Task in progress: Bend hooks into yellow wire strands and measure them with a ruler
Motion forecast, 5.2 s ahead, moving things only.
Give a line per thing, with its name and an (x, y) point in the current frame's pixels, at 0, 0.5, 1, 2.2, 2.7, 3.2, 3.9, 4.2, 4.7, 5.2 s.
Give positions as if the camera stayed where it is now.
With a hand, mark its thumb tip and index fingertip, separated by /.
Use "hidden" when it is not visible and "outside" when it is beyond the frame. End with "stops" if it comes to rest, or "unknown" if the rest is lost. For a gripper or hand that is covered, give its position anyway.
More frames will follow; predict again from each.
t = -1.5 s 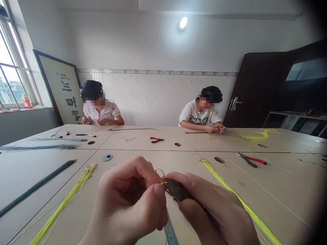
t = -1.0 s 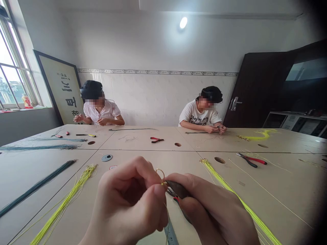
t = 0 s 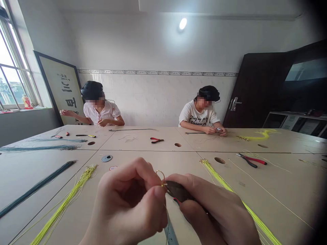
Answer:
yellow wire strand with hook: (163, 186) (164, 186) (165, 187) (163, 182) (173, 178) (173, 175) (178, 183) (175, 179) (175, 182) (177, 184)
red and black pliers: (178, 193) (178, 193) (179, 194) (183, 205) stops
left hand: (163, 181)/(152, 203) (164, 179)/(154, 198) (165, 183)/(153, 203) (164, 186)/(152, 198) (176, 198)/(166, 194) (173, 181)/(170, 190) (176, 184)/(175, 198) (176, 174)/(172, 194) (177, 177)/(171, 199) (182, 178)/(173, 201)

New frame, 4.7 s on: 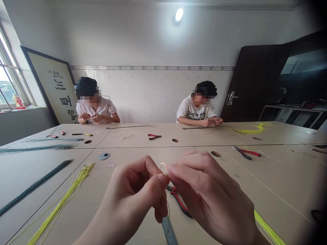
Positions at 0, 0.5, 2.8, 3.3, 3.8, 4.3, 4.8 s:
yellow wire strand with hook: (166, 177) (168, 180) (75, 143) (139, 152) (156, 164) (156, 167) (156, 167)
steel ruler: (168, 230) (168, 230) (180, 194) (214, 160) (226, 165) (219, 165) (221, 165)
left hand: (168, 172)/(161, 195) (172, 174)/(163, 197) (83, 143)/(70, 167) (140, 151)/(139, 169) (156, 160)/(157, 178) (160, 170)/(152, 185) (152, 168)/(158, 186)
right hand: (175, 180)/(166, 172) (172, 184)/(167, 185) (168, 220)/(169, 204) (184, 159)/(188, 151) (212, 161)/(234, 142) (198, 165)/(210, 153) (201, 165)/(210, 151)

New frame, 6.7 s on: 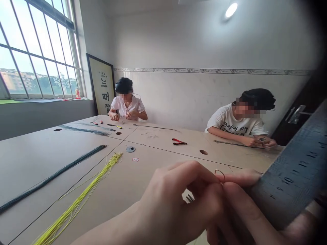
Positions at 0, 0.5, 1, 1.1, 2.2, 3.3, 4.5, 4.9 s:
yellow wire strand with hook: (222, 182) (211, 178) (213, 180) (210, 177) (213, 176) (208, 178) (211, 178) (207, 171)
steel ruler: hidden hidden (280, 111) (284, 116) (282, 104) (320, 94) hidden hidden
left hand: (210, 186)/(215, 198) (208, 190)/(203, 201) (206, 186)/(205, 199) (203, 182)/(205, 196) (206, 179)/(212, 199) (210, 174)/(207, 193) (210, 174)/(208, 191) (204, 168)/(203, 189)

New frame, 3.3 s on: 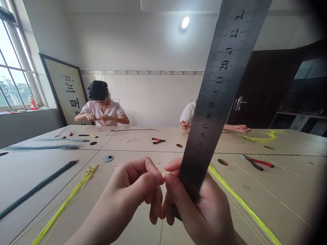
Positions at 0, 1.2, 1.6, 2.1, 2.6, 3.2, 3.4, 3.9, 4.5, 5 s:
yellow wire strand with hook: (161, 176) (164, 175) (158, 169) (158, 168) (159, 170) (160, 174) (160, 176) (162, 177) stops
steel ruler: (217, 95) (253, 179) (247, 180) (243, 179) (242, 180) (238, 179) (239, 179) stops
left hand: (163, 171)/(161, 191) (163, 172)/(162, 188) (155, 168)/(155, 189) (155, 167)/(159, 187) (153, 169)/(162, 192) (152, 174)/(164, 188) (154, 175)/(160, 193) (154, 176)/(158, 197) stops
right hand: (167, 175)/(162, 173) (240, 164)/(236, 164) (229, 166)/(222, 163) (224, 168)/(220, 168) (227, 167)/(221, 167) (231, 171)/(224, 169) (233, 171)/(225, 171) (232, 175)/(228, 175) (232, 171)/(224, 173) (232, 172)/(224, 174)

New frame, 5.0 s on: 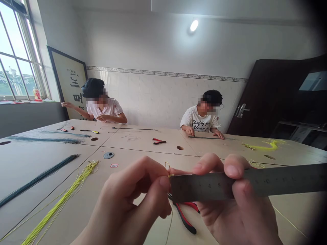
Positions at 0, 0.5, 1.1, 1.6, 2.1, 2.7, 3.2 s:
yellow wire strand with hook: (170, 177) (170, 177) (170, 178) (169, 178) (170, 177) (161, 168) (157, 169)
steel ruler: (249, 183) (248, 183) (247, 182) (247, 183) (247, 182) (158, 161) (145, 199)
left hand: (160, 176)/(167, 196) (160, 176)/(167, 195) (160, 176)/(165, 197) (161, 176)/(166, 197) (161, 176)/(165, 196) (157, 168)/(161, 186) (152, 163)/(152, 176)
right hand: (240, 177)/(232, 178) (239, 175)/(234, 177) (240, 175)/(236, 178) (243, 179)/(236, 180) (240, 177)/(236, 178) (157, 170)/(154, 177) (149, 207)/(154, 207)

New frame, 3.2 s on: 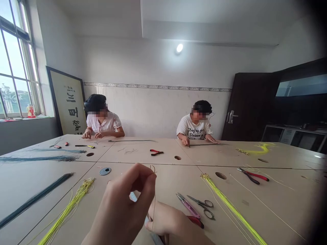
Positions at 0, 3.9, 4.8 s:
steel ruler: (146, 218) (137, 208) (137, 208)
left hand: (150, 177)/(151, 191) outside (86, 180)/(85, 178)
right hand: (151, 227)/(155, 226) outside/(135, 237) outside/(134, 239)

